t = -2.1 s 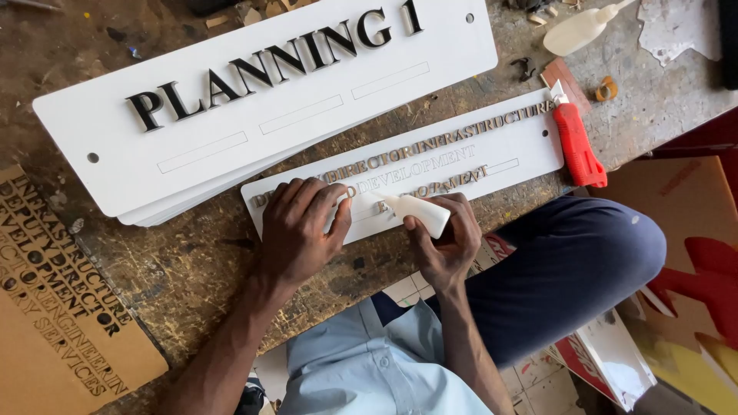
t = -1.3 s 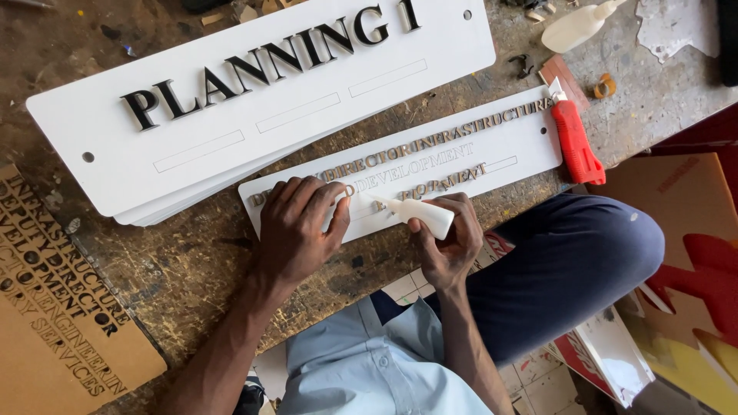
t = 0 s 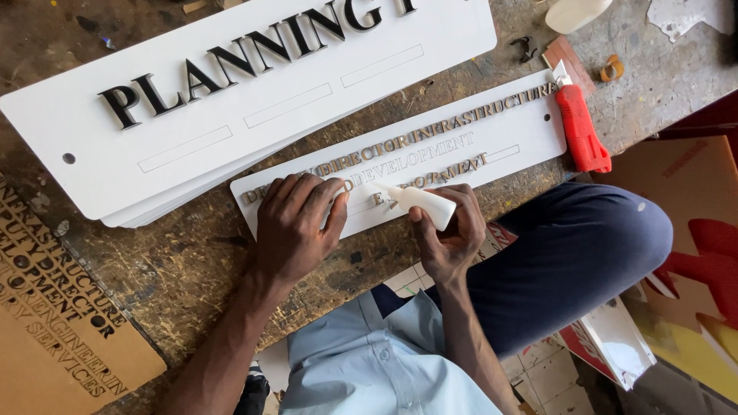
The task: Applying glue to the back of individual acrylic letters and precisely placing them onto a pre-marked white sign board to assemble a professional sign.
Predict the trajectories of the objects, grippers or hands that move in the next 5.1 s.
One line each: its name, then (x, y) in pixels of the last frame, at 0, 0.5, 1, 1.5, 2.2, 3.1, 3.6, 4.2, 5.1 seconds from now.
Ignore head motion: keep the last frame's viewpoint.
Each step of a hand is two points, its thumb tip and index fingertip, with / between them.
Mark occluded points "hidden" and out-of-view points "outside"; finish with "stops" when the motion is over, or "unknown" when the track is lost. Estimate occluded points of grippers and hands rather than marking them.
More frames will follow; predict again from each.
white glue bottle: (427, 206) (425, 207) (454, 204) (457, 200) stops
right hand: (413, 206)/(426, 193) (410, 208)/(425, 194) (452, 210)/(455, 194) (461, 208)/(465, 192) stops

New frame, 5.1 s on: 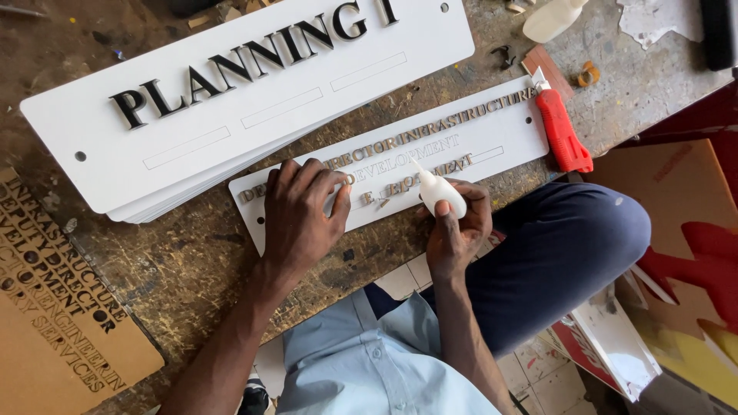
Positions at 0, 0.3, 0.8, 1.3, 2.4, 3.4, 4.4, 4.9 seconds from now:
white glue bottle: (442, 195) (441, 194) (441, 195) (440, 194) (441, 194) (421, 213) (389, 217) (387, 217)
narrow white sign board: (391, 158) (391, 158) (391, 158) (391, 158) (391, 158) (362, 192) stops
acrylic letter D: (348, 179) (348, 180) (349, 180) (349, 180) (316, 205) stops
acrylic letter E: (366, 198) (366, 198) (366, 198) (366, 198) (366, 198) (337, 226) (308, 207) (310, 208)
left hand: (345, 189)/(343, 182) (343, 189)/(343, 183) (342, 189)/(341, 184) (345, 189)/(343, 180) (352, 205)/(347, 204) (339, 230)/(334, 220) (305, 215)/(302, 205) (305, 212)/(305, 202)
right hand: (444, 205)/(453, 190) (443, 204)/(453, 190) (444, 205)/(451, 190) (443, 205)/(451, 190) (443, 202)/(451, 187) (409, 220)/(430, 203) (379, 222)/(392, 205) (376, 223)/(391, 206)

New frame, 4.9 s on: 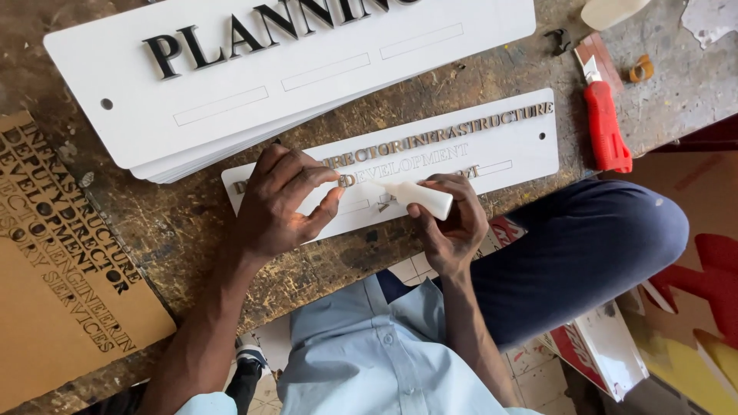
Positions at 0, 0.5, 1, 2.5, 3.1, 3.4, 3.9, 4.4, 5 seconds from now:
white glue bottle: (422, 199) (423, 200) (425, 203) (426, 201) (426, 198) (438, 197) (454, 196) stops
acrylic letter E: (341, 182) (342, 181) (344, 180) (346, 182) (350, 182) (360, 181) stops
left hand: (337, 186)/(339, 176) (339, 185)/(340, 175) (340, 184)/(342, 174) (344, 185)/(342, 176) (346, 187)/(345, 177) (357, 184)/(355, 176) stops
right hand: (410, 204)/(427, 188) (410, 205)/(427, 189) (413, 208)/(428, 191) (414, 207)/(429, 191) (412, 205)/(430, 188) (427, 203)/(443, 186) (448, 202)/(460, 183) (448, 200)/(461, 183) (455, 202)/(464, 182)

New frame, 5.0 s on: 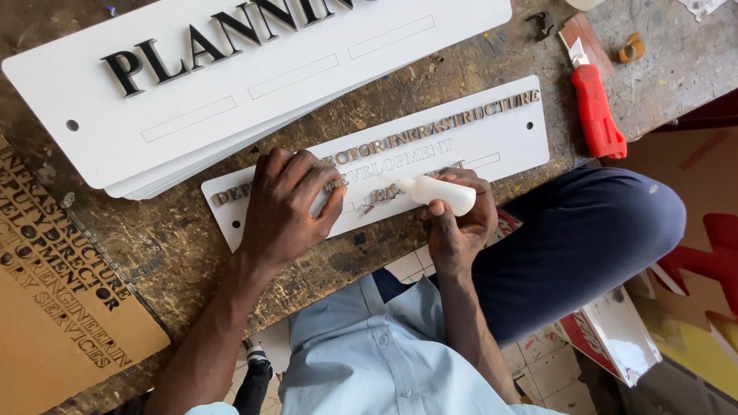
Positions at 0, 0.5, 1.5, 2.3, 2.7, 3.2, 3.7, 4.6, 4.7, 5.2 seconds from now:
white glue bottle: (442, 194) (445, 192) (444, 193) (443, 193) (444, 192) (447, 192) (447, 195) (444, 195) (442, 195) (426, 198)
acrylic letter V: (366, 209) (366, 209) (366, 209) (366, 209) (366, 209) (366, 209) (367, 208) (360, 207) (358, 204) (312, 174)
left hand: (342, 187)/(337, 178) (341, 187)/(337, 178) (341, 186)/(338, 178) (339, 186)/(337, 178) (340, 191)/(336, 178) (334, 204)/(337, 200) (362, 215)/(362, 205) (365, 211)/(352, 202) (363, 209)/(351, 201) (317, 182)/(307, 167)
right hand: (438, 200)/(449, 179) (440, 202)/(453, 180) (440, 203)/(453, 181) (440, 202)/(454, 181) (441, 202)/(455, 179) (447, 203)/(457, 177) (446, 203)/(456, 179) (440, 205)/(452, 180) (438, 204)/(453, 181) (414, 205)/(433, 181)

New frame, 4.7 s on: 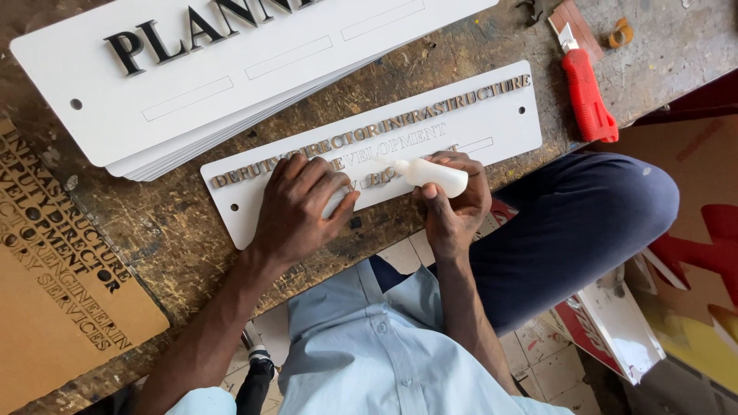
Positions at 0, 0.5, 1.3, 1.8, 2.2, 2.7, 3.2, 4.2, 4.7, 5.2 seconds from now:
white glue bottle: (435, 176) (419, 180) (414, 181) (410, 180) (413, 181) (416, 183) (417, 180) (443, 175) (442, 174) (452, 171)
acrylic letter V: (353, 187) (307, 154) (311, 155) (317, 158) (317, 159) (318, 159) (324, 166) (352, 160) stops
left hand: (358, 193)/(347, 186) (312, 164)/(302, 149) (312, 163)/(307, 149) (316, 165)/(315, 151) (319, 165)/(316, 151) (319, 166)/(315, 152) (328, 172)/(324, 161) (353, 164)/(343, 159) stops
right hand: (431, 184)/(446, 163) (407, 187)/(426, 163) (399, 185)/(418, 165) (397, 182)/(414, 164) (400, 185)/(417, 168) (404, 186)/(420, 171) (403, 182)/(421, 166) (437, 179)/(449, 160) (438, 181)/(450, 160) (453, 180)/(465, 159)

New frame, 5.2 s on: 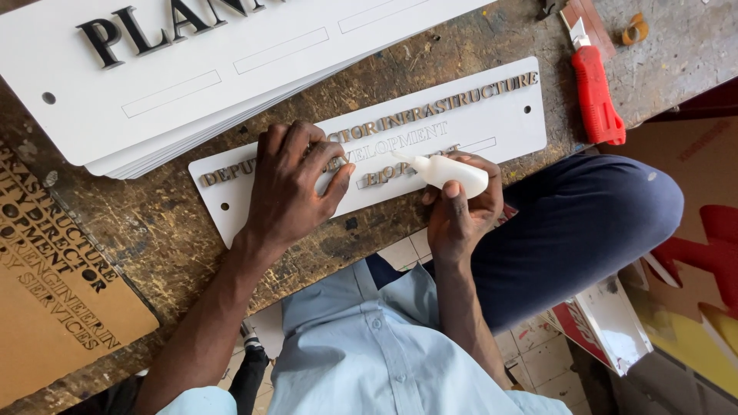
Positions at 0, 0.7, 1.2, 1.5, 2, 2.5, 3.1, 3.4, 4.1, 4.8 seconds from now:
white glue bottle: (453, 175) (453, 175) (452, 175) (454, 175) (456, 175) (460, 174) (464, 178) (453, 177) (426, 175) (425, 173)
acrylic letter E: (371, 179) (371, 179) (371, 179) (371, 179) (371, 179) (371, 179) (375, 183) (351, 167) (334, 151) (335, 151)
left hand: (348, 164)/(339, 157) (347, 163)/(338, 157) (348, 163)/(339, 157) (348, 163)/(339, 156) (343, 171)/(339, 156) (309, 170)/(325, 169) (369, 186)/(367, 178) (341, 173)/(343, 165) (331, 161)/(332, 147) (332, 161)/(333, 148)
right hand: (454, 185)/(467, 162) (455, 187)/(468, 161) (454, 187)/(468, 162) (455, 187)/(468, 162) (458, 186)/(470, 162) (466, 185)/(473, 160) (468, 188)/(475, 162) (440, 186)/(462, 161) (409, 181)/(437, 156) (407, 180)/(435, 157)

